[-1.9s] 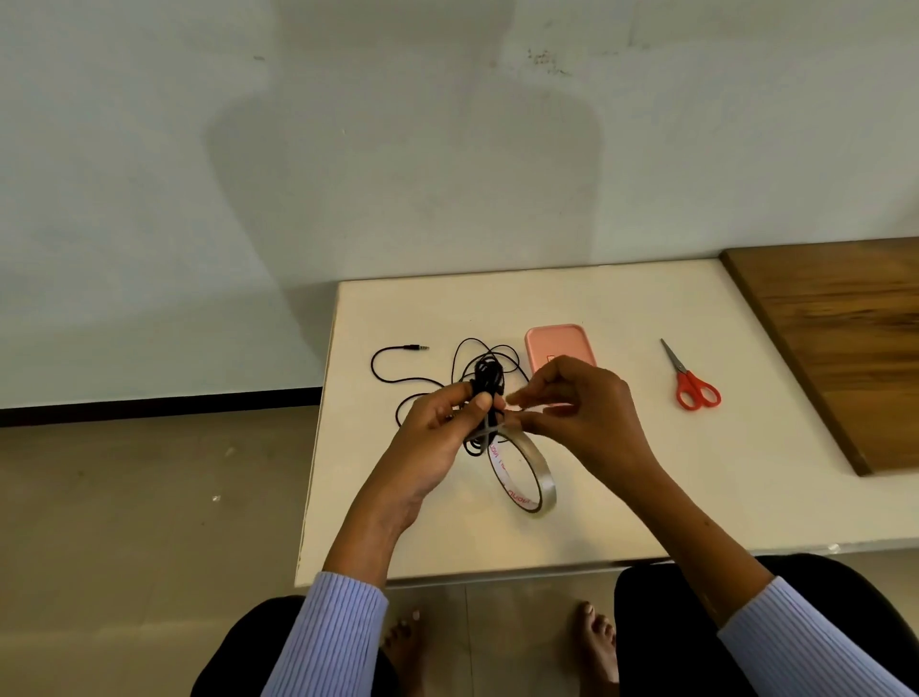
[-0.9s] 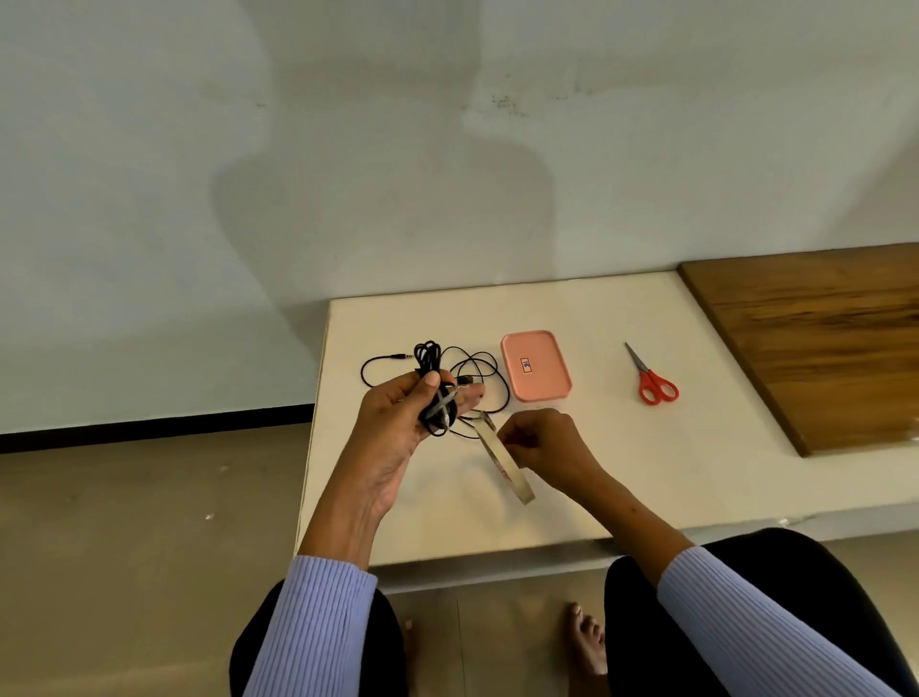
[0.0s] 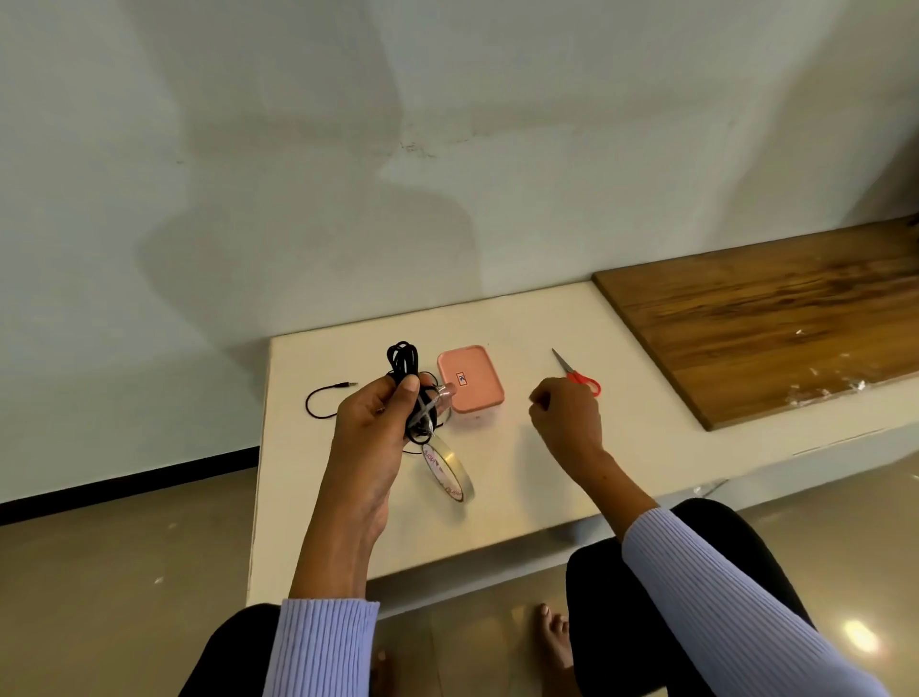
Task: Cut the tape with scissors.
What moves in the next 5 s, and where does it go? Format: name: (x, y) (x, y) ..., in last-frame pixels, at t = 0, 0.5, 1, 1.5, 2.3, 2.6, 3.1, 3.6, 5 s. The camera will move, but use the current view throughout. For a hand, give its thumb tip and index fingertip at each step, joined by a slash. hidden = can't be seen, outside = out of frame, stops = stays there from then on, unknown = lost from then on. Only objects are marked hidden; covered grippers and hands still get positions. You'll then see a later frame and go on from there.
black earphone bundle with grey band: (415, 398) (409, 399) (408, 401) (405, 396) (390, 391) (392, 389) (397, 390) (398, 391) (360, 386)
roll of clear tape: (447, 470) (443, 470) (436, 471) (437, 471) (434, 475) (433, 464) (433, 474) (431, 482) (493, 454)
red-handled scissors: (576, 375) (556, 414) (529, 440) (508, 444) (486, 443) (460, 472) (447, 466) (450, 463) (529, 420)
left hand: (413, 378)/(436, 382) (410, 381)/(432, 385) (408, 384)/(430, 388) (404, 383)/(428, 383) (387, 379)/(409, 382) (390, 376)/(411, 377) (394, 379)/(416, 382) (395, 379)/(417, 382) (357, 376)/(376, 374)
right hand: (540, 405)/(534, 399) (546, 434)/(554, 434) (545, 446)/(548, 444) (514, 465)/(519, 442) (476, 451)/(459, 465) (483, 443)/(422, 491) (466, 441)/(409, 480) (457, 441)/(430, 481) (495, 436)/(511, 425)

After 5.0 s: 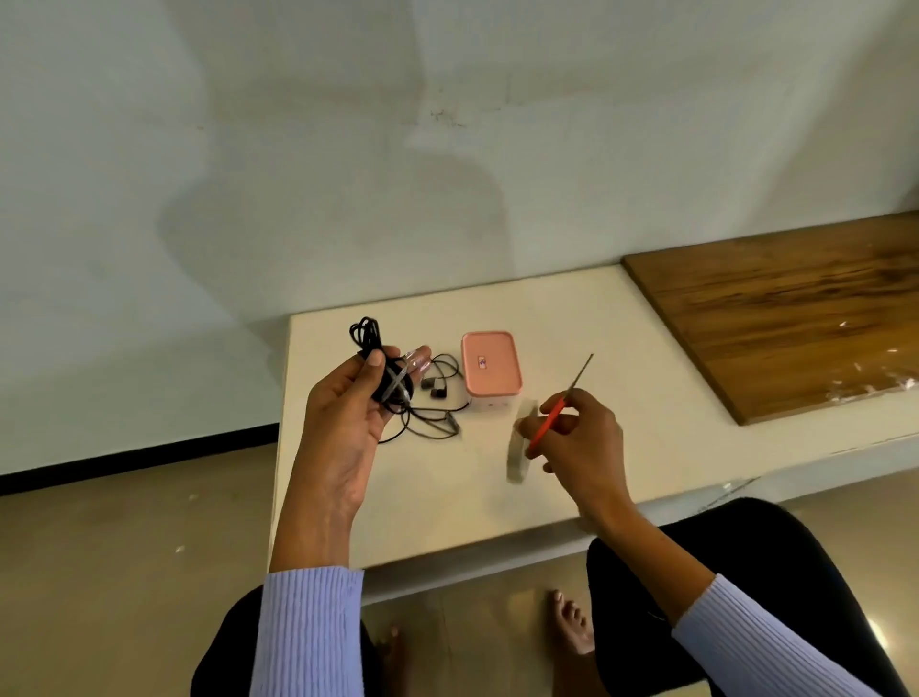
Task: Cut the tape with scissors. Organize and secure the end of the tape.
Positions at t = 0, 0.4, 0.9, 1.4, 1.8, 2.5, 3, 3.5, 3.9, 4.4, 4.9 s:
black earphone bundle with grey band: (385, 368) (410, 400) (410, 404) (411, 408) (412, 409) (418, 409) (420, 412) (409, 415) (399, 415) (409, 415) (421, 417)
roll of clear tape: (521, 443) (554, 355) (556, 378) stops
red-handled scissors: (557, 408) (548, 375) (587, 383) (599, 377) stops
left hand: (382, 357)/(402, 356) (409, 386)/(427, 386) (410, 389)/(427, 391) (409, 391)/(428, 396) (413, 392)/(430, 398) (415, 392)/(436, 394) (414, 393)/(436, 395) (404, 396)/(423, 397) (391, 396)/(410, 398) (400, 397)/(421, 397) (414, 402)/(440, 403)
right hand: (521, 424)/(538, 413) (551, 375)/(555, 366) (584, 396)/(604, 390) (597, 388)/(614, 384) (611, 388)/(626, 379) (501, 376)/(503, 392) (460, 416)/(458, 413) (468, 411)/(444, 418) (468, 439)/(442, 416) (446, 405)/(436, 419) (446, 405)/(447, 409)

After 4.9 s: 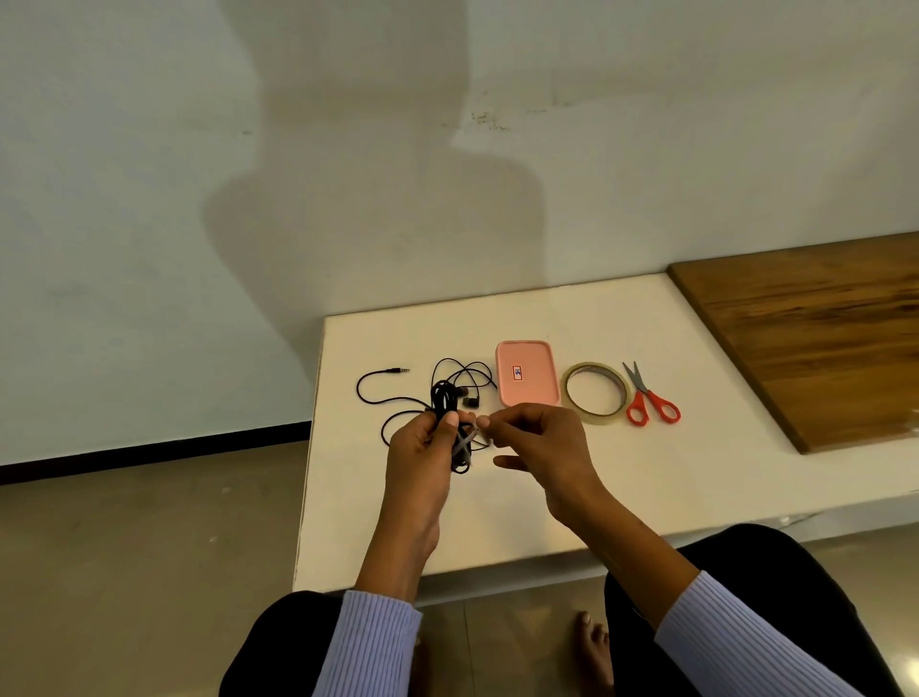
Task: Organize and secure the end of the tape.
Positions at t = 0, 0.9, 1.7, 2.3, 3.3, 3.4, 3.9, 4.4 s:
black earphone bundle with grey band: (455, 430) (475, 432) (485, 441) (490, 427) (482, 447) (480, 448) (485, 454) (496, 413)
left hand: (449, 414)/(475, 416) (473, 430)/(491, 431) (476, 420)/(502, 426) (472, 413)/(498, 428) (477, 419)/(483, 437) (476, 422)/(466, 434) (496, 443)/(487, 451) (492, 402)/(516, 421)
right hand: (481, 418)/(482, 423) (479, 432)/(477, 438) (488, 427)/(488, 431) (497, 433)/(497, 431) (486, 437)/(483, 445) (484, 438)/(483, 445) (493, 444)/(483, 443) (526, 416)/(505, 410)

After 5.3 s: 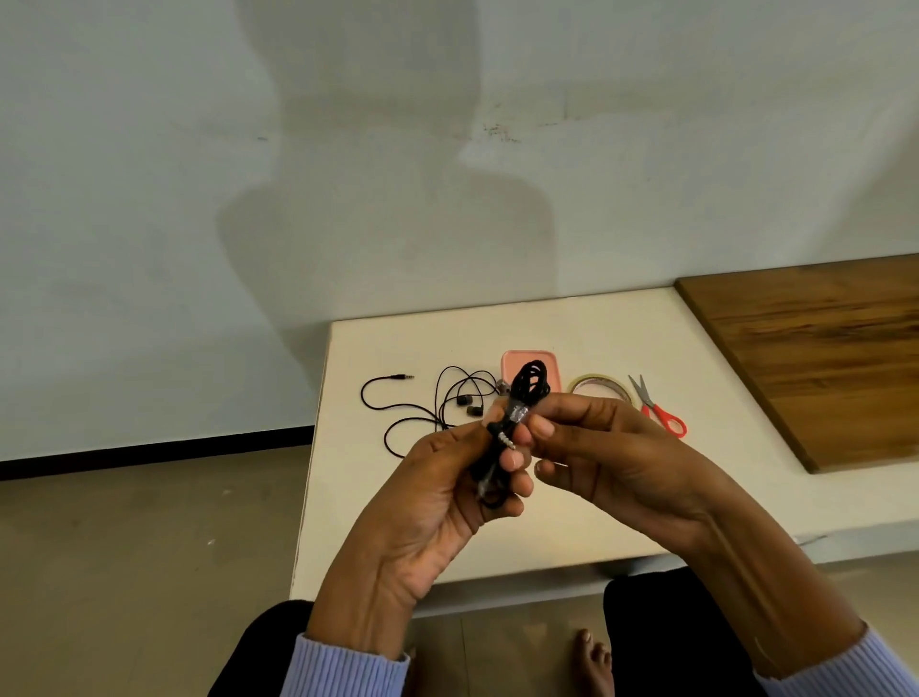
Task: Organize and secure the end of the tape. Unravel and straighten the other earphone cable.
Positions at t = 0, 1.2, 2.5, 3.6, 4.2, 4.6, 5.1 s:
black earphone bundle with grey band: (510, 428) (509, 448) (511, 446) (510, 445) (513, 432) (425, 477) (325, 459)
left hand: (501, 416)/(537, 448) (512, 431)/(525, 463) (498, 432)/(528, 470) (503, 432)/(527, 463) (470, 428)/(489, 444) (348, 422)/(367, 427) (293, 423)/(312, 425)
right hand: (540, 434)/(522, 434) (515, 438)/(506, 448) (509, 440)/(492, 445) (510, 438)/(497, 442) (513, 428)/(496, 428) (421, 468)/(448, 470) (337, 468)/(358, 448)

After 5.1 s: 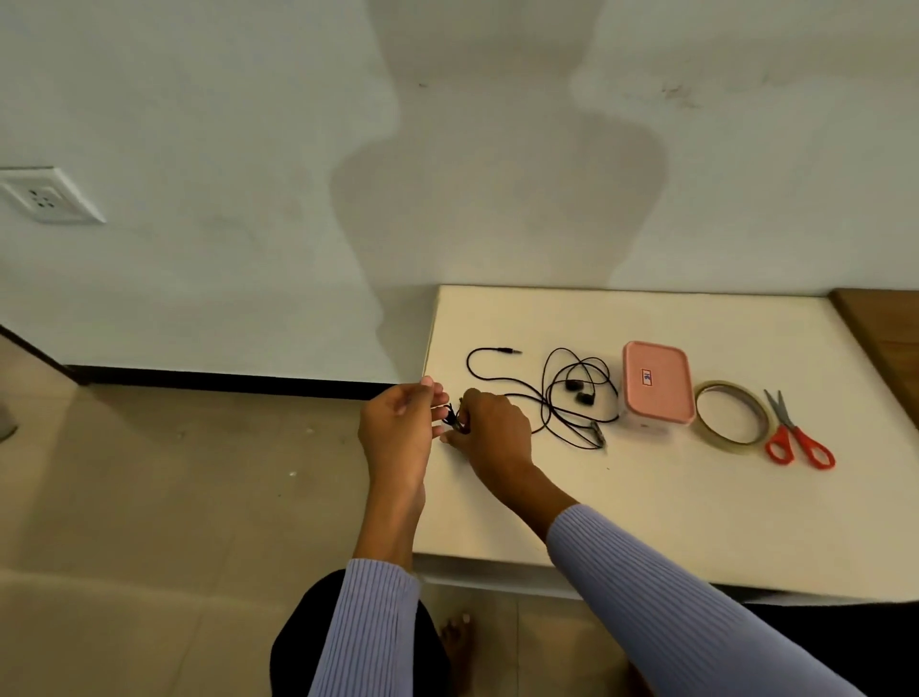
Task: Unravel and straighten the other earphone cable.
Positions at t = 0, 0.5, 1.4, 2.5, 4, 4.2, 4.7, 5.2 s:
loose black earphones: (561, 395) (531, 392) (584, 439) (627, 449) (641, 445) (631, 429) (632, 422) (647, 455)
left hand: (423, 379)/(438, 384) (427, 380)/(441, 386) (493, 381)/(509, 394) (587, 395)/(585, 396) (603, 401)/(613, 387) (564, 394)/(570, 382) (603, 424)/(566, 372) (649, 409)/(662, 403)
right hand: (444, 430)/(465, 414) (530, 376)/(541, 376) (519, 413)/(516, 406) (684, 395)/(646, 395) (653, 409)/(661, 403) (712, 406)/(714, 396) (683, 409)/(684, 403) (655, 415)/(653, 409)

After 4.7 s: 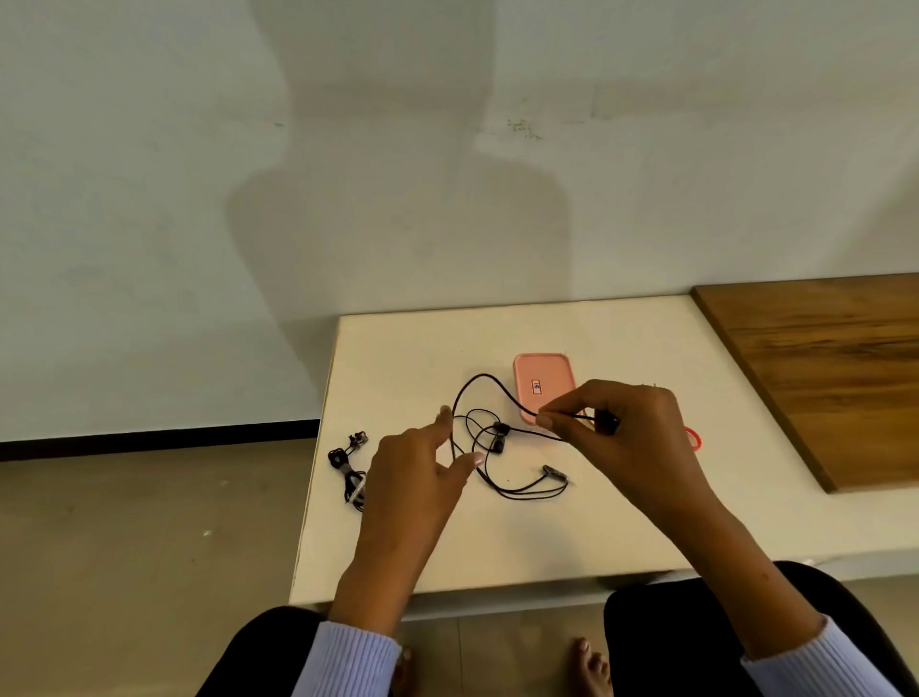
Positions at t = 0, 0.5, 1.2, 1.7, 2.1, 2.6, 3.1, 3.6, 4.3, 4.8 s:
loose black earphones: (501, 438) (515, 468) (505, 454) (499, 454) (496, 455) (497, 438) (516, 464) (505, 439) (506, 438) (521, 447)
left hand: (479, 442)/(446, 395) (509, 425)/(520, 417) (457, 433)/(464, 368) (445, 419)/(453, 405) (499, 454)/(477, 381) (428, 406)/(440, 398) (512, 424)/(524, 411) (436, 413)/(448, 368) (456, 407)/(471, 394) (520, 399)/(531, 380)
right hand: (540, 420)/(538, 416) (514, 430)/(509, 425) (555, 416)/(556, 409) (544, 421)/(546, 417) (546, 425)/(550, 422) (561, 412)/(559, 409) (516, 424)/(518, 421) (545, 414)/(545, 414) (550, 412)/(536, 390) (532, 406)/(526, 391)

